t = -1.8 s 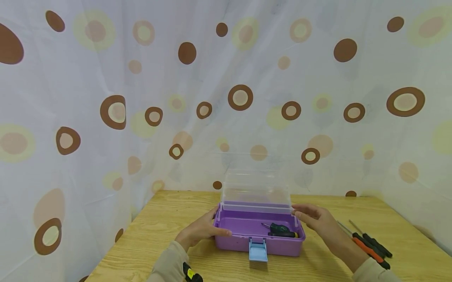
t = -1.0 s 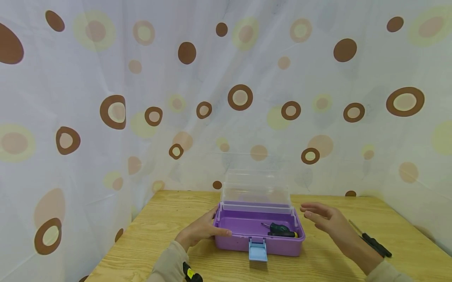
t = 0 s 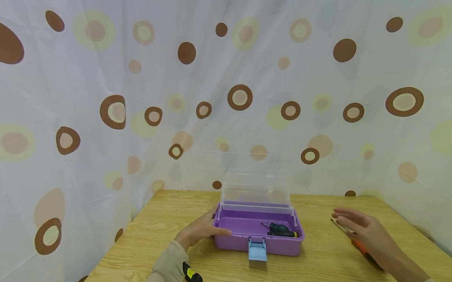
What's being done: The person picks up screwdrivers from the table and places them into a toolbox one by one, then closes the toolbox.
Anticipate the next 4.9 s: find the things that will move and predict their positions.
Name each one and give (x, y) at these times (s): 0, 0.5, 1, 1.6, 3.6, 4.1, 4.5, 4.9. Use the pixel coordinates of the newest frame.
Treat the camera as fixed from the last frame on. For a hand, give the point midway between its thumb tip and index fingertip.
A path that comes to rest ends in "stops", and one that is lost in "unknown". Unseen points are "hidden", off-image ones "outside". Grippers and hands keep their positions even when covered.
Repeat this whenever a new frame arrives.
orange and black screwdriver: (359, 246) (359, 246) (359, 246) (359, 246) hidden (361, 235) (360, 231) (354, 225)
right hand: (336, 210) (352, 218) (362, 224) (369, 232) unknown

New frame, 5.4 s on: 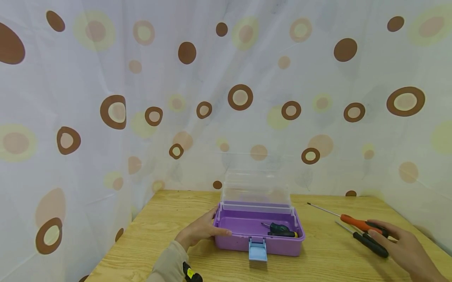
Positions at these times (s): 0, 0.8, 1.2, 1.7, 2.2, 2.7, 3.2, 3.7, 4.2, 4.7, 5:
orange and black screwdriver: (348, 219) (338, 211) (328, 209) (313, 210) (294, 211) (282, 220) (275, 224) (272, 233) stops
right hand: (367, 220) (356, 212) (345, 211) (332, 211) (312, 211) (299, 213) (289, 215) (290, 212) (298, 209) (305, 208) (310, 208)

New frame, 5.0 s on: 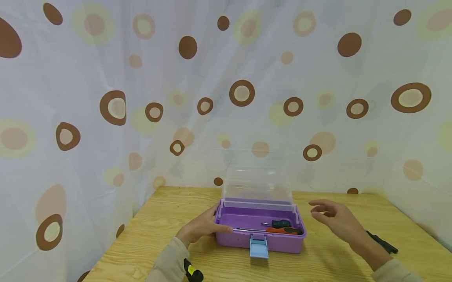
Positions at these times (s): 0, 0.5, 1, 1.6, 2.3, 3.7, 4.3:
right hand: (312, 205) (321, 206) (331, 206) (341, 206) (359, 212) (370, 231) (371, 244)

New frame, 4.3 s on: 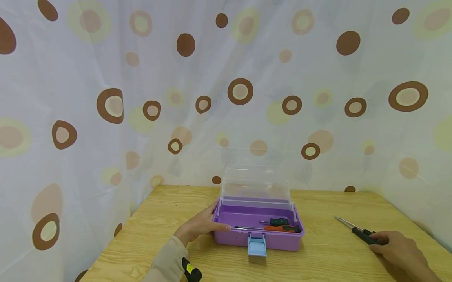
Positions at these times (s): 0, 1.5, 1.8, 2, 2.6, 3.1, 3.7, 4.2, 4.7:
long dark-handled screwdriver: (357, 232) (357, 219) (356, 215) (355, 214) (349, 208) (336, 204) (321, 199) (310, 196) (295, 195)
right hand: (369, 242) (369, 219) (366, 213) (368, 212) (363, 209) (351, 204) (337, 199) (325, 195) (309, 192)

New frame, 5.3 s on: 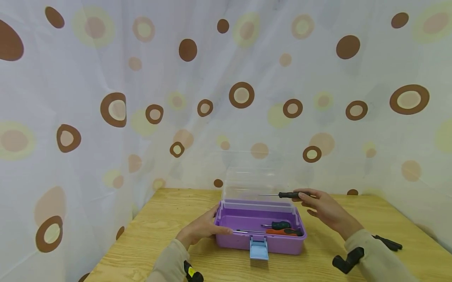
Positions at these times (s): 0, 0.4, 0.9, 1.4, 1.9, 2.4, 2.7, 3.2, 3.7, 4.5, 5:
long dark-handled screwdriver: (285, 195) (277, 193) (269, 198) (267, 201) stops
right hand: (298, 190) (290, 188) (280, 192) (277, 189) (281, 187) (285, 189) (289, 189) (297, 190) (313, 192) (327, 195) (341, 201)

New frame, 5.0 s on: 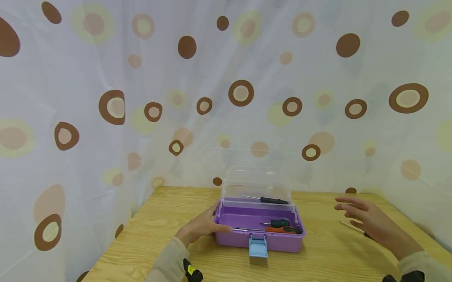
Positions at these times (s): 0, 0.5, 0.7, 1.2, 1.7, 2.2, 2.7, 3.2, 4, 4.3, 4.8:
small black screwdriver: (366, 234) (366, 234) (366, 234) (366, 234) (366, 234) (366, 234) (368, 234) (368, 234) (367, 232) (367, 229) (367, 220)
right hand: (339, 199) (353, 207) (361, 211) (372, 216) (374, 219) (379, 224) (376, 231) (373, 236) (375, 230) (375, 225) (376, 216)

